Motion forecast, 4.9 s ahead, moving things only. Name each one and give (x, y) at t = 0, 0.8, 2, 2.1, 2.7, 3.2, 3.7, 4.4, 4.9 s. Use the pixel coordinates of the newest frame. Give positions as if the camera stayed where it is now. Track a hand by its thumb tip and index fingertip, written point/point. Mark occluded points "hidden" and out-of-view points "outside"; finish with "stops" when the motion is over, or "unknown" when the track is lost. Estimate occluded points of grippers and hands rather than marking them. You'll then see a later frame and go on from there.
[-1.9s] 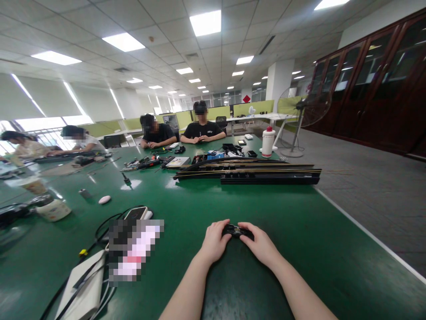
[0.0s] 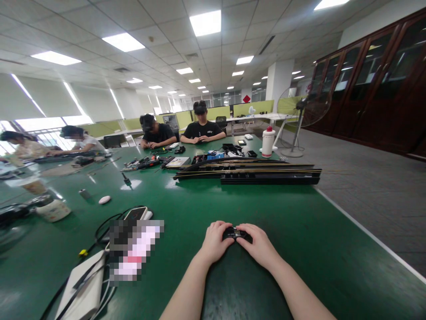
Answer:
tiny metallic component: (237, 231) (238, 233) (251, 216) (252, 215) (253, 214) (249, 217) (237, 228) (237, 232) (238, 231)
right hand: (238, 238)/(235, 229) (239, 239)/(235, 234) (252, 218)/(252, 213) (254, 217)/(254, 212) (256, 216)/(255, 212) (251, 218)/(250, 215) (240, 232)/(237, 225) (239, 239)/(235, 234) (242, 241)/(236, 227)

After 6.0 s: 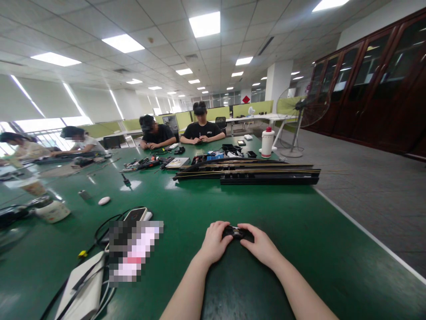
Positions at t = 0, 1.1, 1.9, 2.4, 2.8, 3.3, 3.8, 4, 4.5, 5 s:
tiny metallic component: (236, 229) (236, 230) (237, 232) (245, 220) (251, 215) (254, 214) (252, 215) (249, 217) (238, 226) (236, 231)
right hand: (244, 241)/(237, 226) (242, 240)/(237, 227) (240, 239)/(237, 232) (245, 224)/(245, 219) (253, 217)/(252, 213) (256, 216)/(256, 212) (254, 216)/(254, 212) (250, 219)/(251, 214) (240, 231)/(238, 224) (239, 238)/(234, 233)

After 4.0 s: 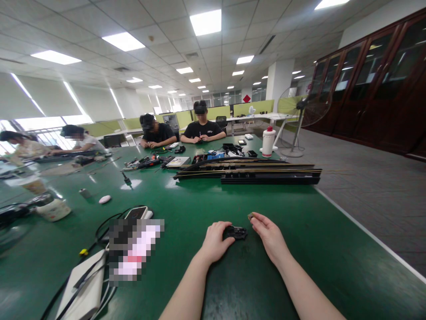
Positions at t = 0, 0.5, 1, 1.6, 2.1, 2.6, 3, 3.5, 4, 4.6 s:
tiny metallic component: (250, 216) (239, 225) (237, 231) (237, 231) (237, 232) (236, 229) stops
right hand: (252, 218)/(252, 214) (241, 230)/(239, 224) (239, 238)/(234, 233) (240, 236)/(235, 232) (240, 239)/(235, 233) (243, 237)/(237, 226) stops

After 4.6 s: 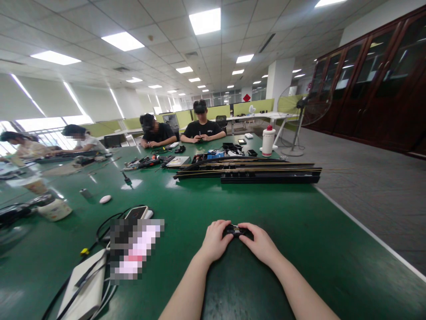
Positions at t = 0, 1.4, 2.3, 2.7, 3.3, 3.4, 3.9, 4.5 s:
tiny metallic component: (236, 228) (238, 230) (239, 227) (245, 219) (253, 214) stops
right hand: (242, 236)/(237, 227) (240, 238)/(237, 232) (242, 232)/(240, 226) (245, 225)/(245, 219) (252, 217)/(254, 213) stops

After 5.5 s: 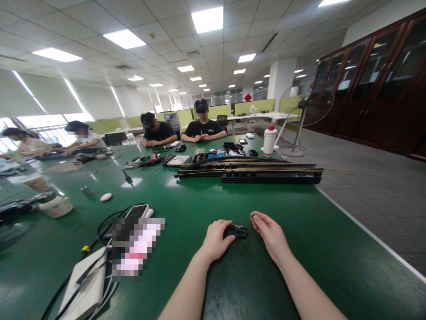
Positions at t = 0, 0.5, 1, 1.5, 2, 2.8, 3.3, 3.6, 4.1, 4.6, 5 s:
tiny metallic component: (252, 214) (244, 219) (238, 229) stops
right hand: (254, 216)/(253, 213) (245, 224)/(245, 218) (240, 235)/(236, 229) (241, 236)/(235, 230) (241, 235)/(236, 230) (245, 239)/(240, 224) (245, 236)/(240, 225) (245, 236)/(239, 225) (244, 235)/(239, 225) (243, 239)/(238, 227) (241, 238)/(237, 229)

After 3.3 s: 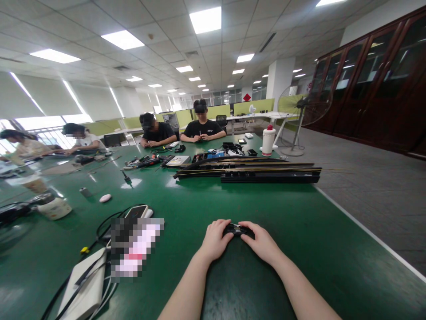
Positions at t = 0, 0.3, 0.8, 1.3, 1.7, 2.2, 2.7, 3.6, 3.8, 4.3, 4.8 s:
tiny metallic component: (236, 226) (237, 226) (236, 226) (237, 228) (237, 229) (238, 230) (238, 226) (248, 216) (249, 214) stops
right hand: (244, 236)/(238, 225) (243, 235)/(238, 225) (243, 235)/(238, 224) (242, 238)/(237, 227) (240, 238)/(236, 229) (239, 238)/(237, 232) (241, 233)/(239, 227) (248, 219)/(249, 214) (250, 217)/(251, 212) (253, 215)/(254, 211) (254, 215)/(254, 211)

